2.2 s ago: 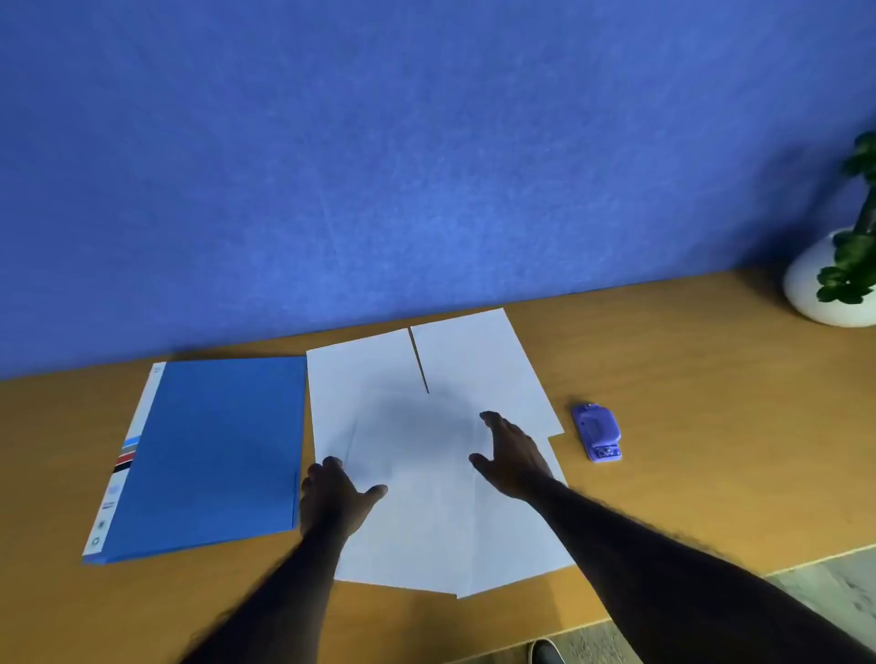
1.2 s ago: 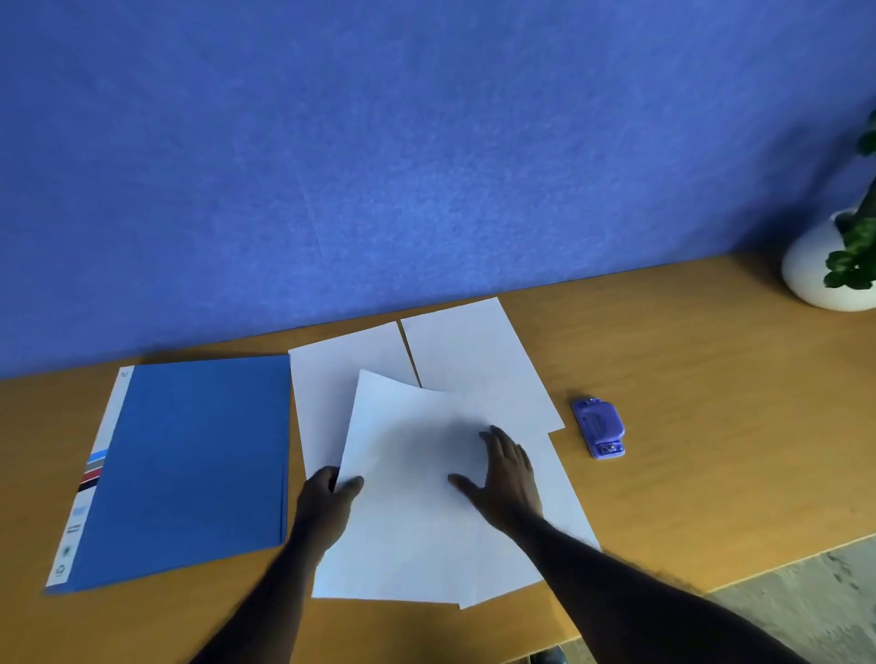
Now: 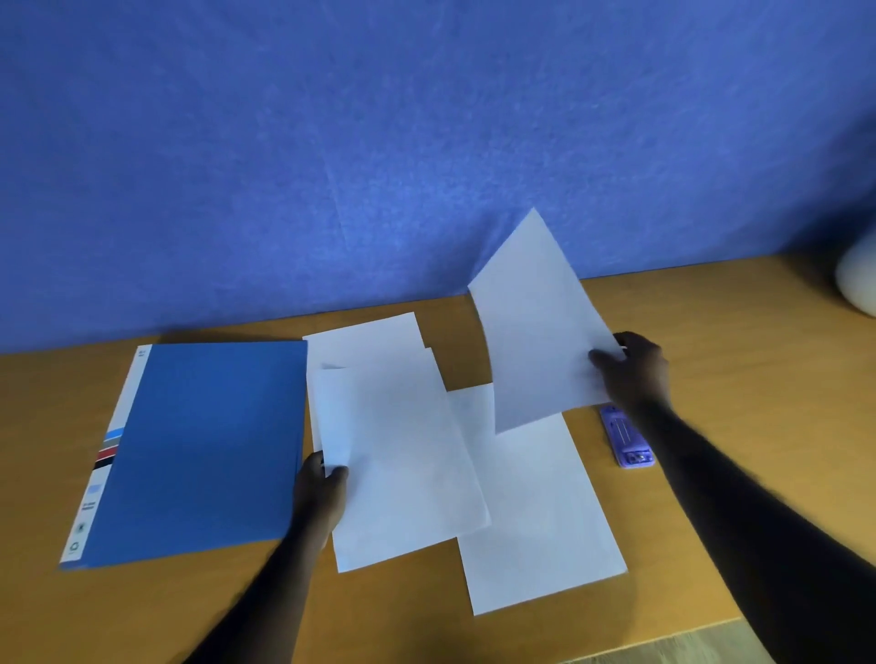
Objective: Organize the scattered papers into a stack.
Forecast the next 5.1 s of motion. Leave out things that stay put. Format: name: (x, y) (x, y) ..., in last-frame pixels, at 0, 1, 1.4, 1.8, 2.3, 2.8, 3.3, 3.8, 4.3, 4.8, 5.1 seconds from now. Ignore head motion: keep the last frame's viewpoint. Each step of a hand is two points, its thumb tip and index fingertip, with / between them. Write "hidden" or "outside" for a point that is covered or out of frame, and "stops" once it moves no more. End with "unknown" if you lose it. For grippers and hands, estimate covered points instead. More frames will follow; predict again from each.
white paper sheet: (400, 457) (356, 453) hidden hidden hidden hidden hidden hidden hidden hidden hidden
white paper sheet: (542, 331) (430, 443) (488, 411) (547, 391) (515, 425) hidden hidden hidden hidden hidden hidden
white paper sheet: (363, 349) (363, 349) (360, 403) (384, 426) (389, 431) (456, 444) (529, 407) (584, 444) hidden hidden hidden
white paper sheet: (530, 496) (530, 496) (530, 496) (530, 496) (530, 496) (530, 496) (530, 496) (514, 508) hidden hidden hidden
stack of white papers: hidden hidden hidden hidden hidden hidden hidden hidden (511, 486) (496, 457) (481, 402)
left hand: (342, 469)/(341, 459) (374, 457)/(380, 436) (406, 434)/(370, 404) (456, 505)/(408, 450) (429, 472)/(410, 455) (516, 517)/(478, 476) (444, 480)/(415, 480) (482, 478)/(413, 474) (461, 464)/(440, 460) (441, 449)/(440, 439) (426, 403)/(420, 375)
right hand: (596, 352)/(598, 345) (483, 426)/(493, 423) (530, 425)/(531, 414) (595, 406)/(595, 392) (557, 431)/(557, 420) (498, 424)/(491, 437) (571, 418)/(572, 400) (621, 449)/(622, 428) (553, 497)/(558, 471) (526, 422)/(543, 424) (536, 390)/(533, 383)

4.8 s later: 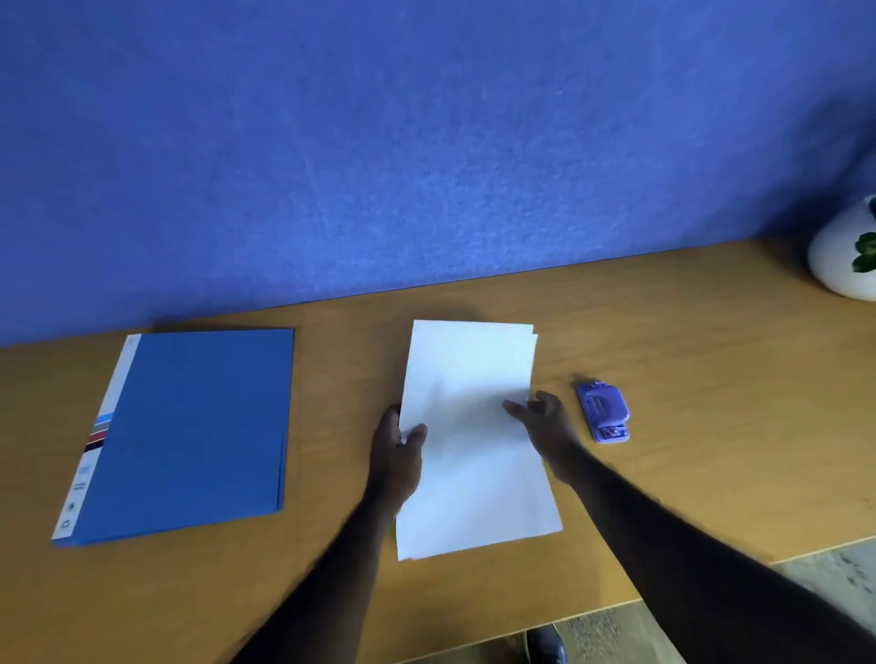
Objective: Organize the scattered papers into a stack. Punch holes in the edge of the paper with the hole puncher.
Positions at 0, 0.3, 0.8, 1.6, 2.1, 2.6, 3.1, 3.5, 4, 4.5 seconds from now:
stack of white papers: (474, 433) (456, 377) (460, 337) (455, 389) (452, 416) (468, 425) (492, 431) (502, 428) stops
purple hole puncher: (604, 411) (604, 411) (604, 411) (604, 411) (604, 411) (579, 398) (570, 393) stops
left hand: (420, 425)/(419, 416) (402, 378)/(397, 352) (401, 370)/(394, 346) (408, 405)/(405, 382) (403, 423)/(404, 400) (423, 429)/(424, 408) (445, 431)/(449, 414) (456, 427)/(459, 409) (458, 432)/(464, 416) (450, 430)/(453, 418)
right hand: (502, 398)/(520, 402) (510, 367)/(507, 360) (511, 348)/(505, 330) (514, 381)/(505, 369) (619, 387)/(628, 389) (589, 391)/(585, 398) (579, 385)/(571, 390) (578, 384)/(573, 395) (577, 384)/(570, 388) (575, 384)/(570, 387)

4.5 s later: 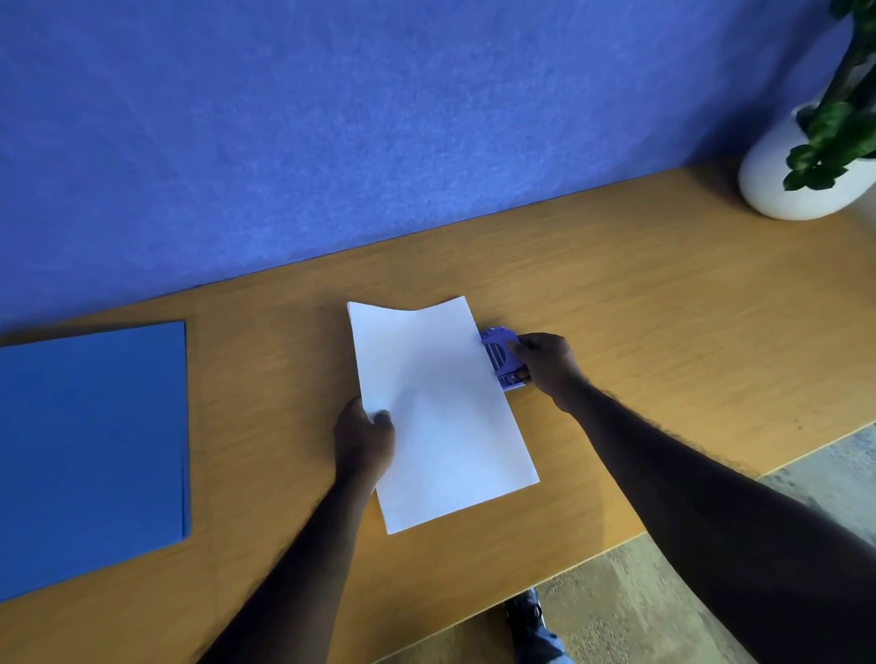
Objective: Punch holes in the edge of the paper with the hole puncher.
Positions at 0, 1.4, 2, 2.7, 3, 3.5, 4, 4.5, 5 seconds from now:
stack of white papers: (435, 408) (446, 400) (450, 407) (450, 407) (450, 407) (448, 408) (443, 414) (393, 434) (360, 430)
left hand: (378, 414)/(381, 400) (393, 406)/(393, 392) (395, 413)/(398, 395) (389, 409)/(396, 410) (388, 410)/(394, 419) (388, 412)/(395, 421) (383, 411)/(385, 405) (330, 432)/(336, 416) (300, 426)/(306, 408)
right hand: (511, 344)/(506, 349) (515, 350)/(508, 356) (514, 349)/(511, 347) (510, 344)/(523, 356) (508, 343)/(531, 361) (509, 343)/(527, 363) (512, 346)/(520, 359) (465, 408)/(476, 418) (419, 391)/(427, 392)

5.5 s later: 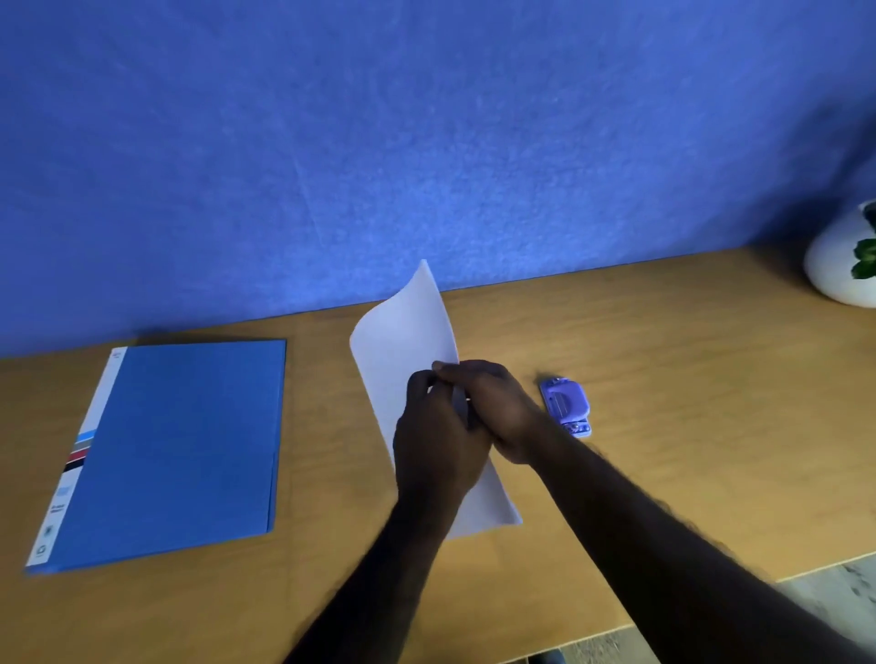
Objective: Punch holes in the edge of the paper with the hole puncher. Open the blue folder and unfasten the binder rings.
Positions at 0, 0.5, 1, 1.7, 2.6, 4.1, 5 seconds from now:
stack of white papers: (424, 404) (457, 412) (441, 414) (442, 434) (440, 433) stops
blue ring binder folder: (172, 446) (172, 446) (172, 446) (172, 446) (172, 446) (215, 443) (231, 467)
left hand: (470, 399)/(455, 373) (368, 415)/(361, 428) (375, 421)/(379, 424) (374, 434)/(373, 432) (369, 434)/(372, 432) (145, 503)/(97, 467) (146, 608)/(103, 526)
right hand: (435, 367)/(437, 396) (478, 375)/(462, 373) (485, 389)/(475, 388) (491, 402)/(498, 402) (491, 402)/(497, 415) (248, 478)/(269, 451) (310, 466)/(305, 481)

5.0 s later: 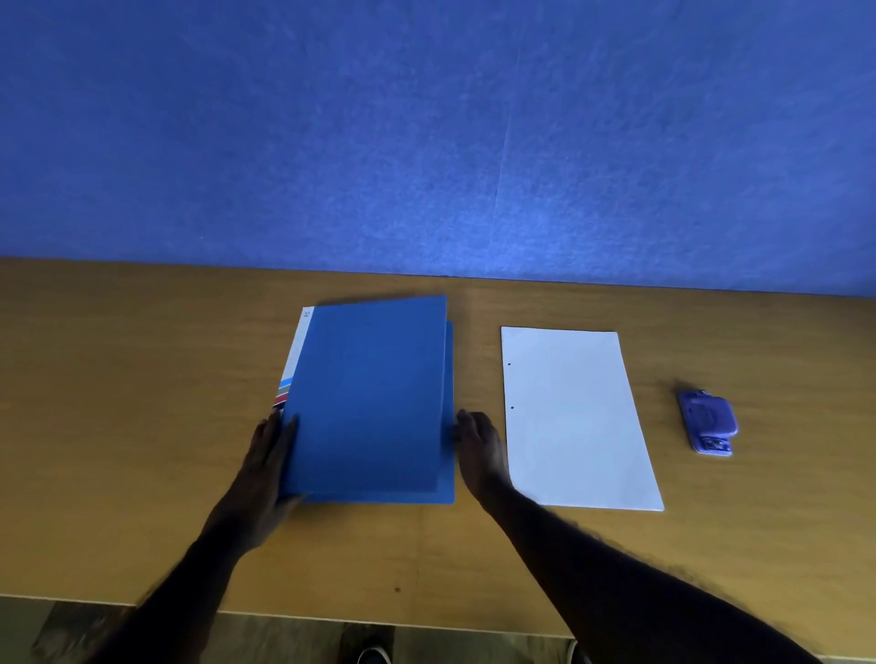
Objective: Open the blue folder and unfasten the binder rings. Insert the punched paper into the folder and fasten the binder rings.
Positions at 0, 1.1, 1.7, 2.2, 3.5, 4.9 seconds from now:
blue ring binder folder: (367, 400) (297, 408) (313, 408) (309, 408) (300, 402) (300, 402)
left hand: (304, 494)/(292, 416) (218, 449)/(179, 452) (322, 409)/(315, 425) (315, 387)/(314, 366) (312, 376)/(310, 364) (527, 409)/(511, 403)
right hand: (463, 412)/(451, 424) (432, 488)/(439, 442) (412, 471)/(423, 436) (335, 379)/(328, 364) (348, 368)/(343, 360) (600, 415)/(640, 417)

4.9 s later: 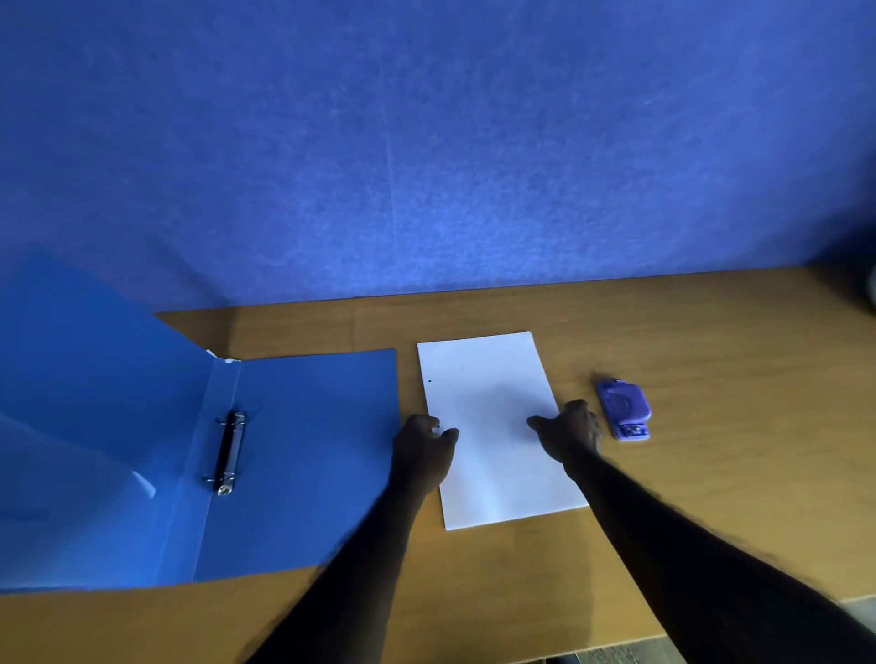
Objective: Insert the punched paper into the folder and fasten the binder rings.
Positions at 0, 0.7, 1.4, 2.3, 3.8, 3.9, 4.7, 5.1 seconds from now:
stack of white papers: (495, 426) (473, 417) (474, 419) (328, 415) (306, 452) (303, 452) (301, 459) (294, 459)
left hand: (450, 427)/(436, 422) (494, 426)/(446, 423) (468, 416)/(461, 415) (255, 425)/(251, 447) (227, 440)/(228, 415) (225, 441)/(225, 413) (224, 427)/(226, 441) (229, 414)/(213, 423)
right hand: (526, 419)/(565, 414) (490, 384)/(498, 415) (466, 416)/(454, 416) (371, 420)/(367, 399) (344, 435)/(335, 419) (341, 435)/(329, 422) (334, 442)/(324, 426) (325, 444)/(307, 430)

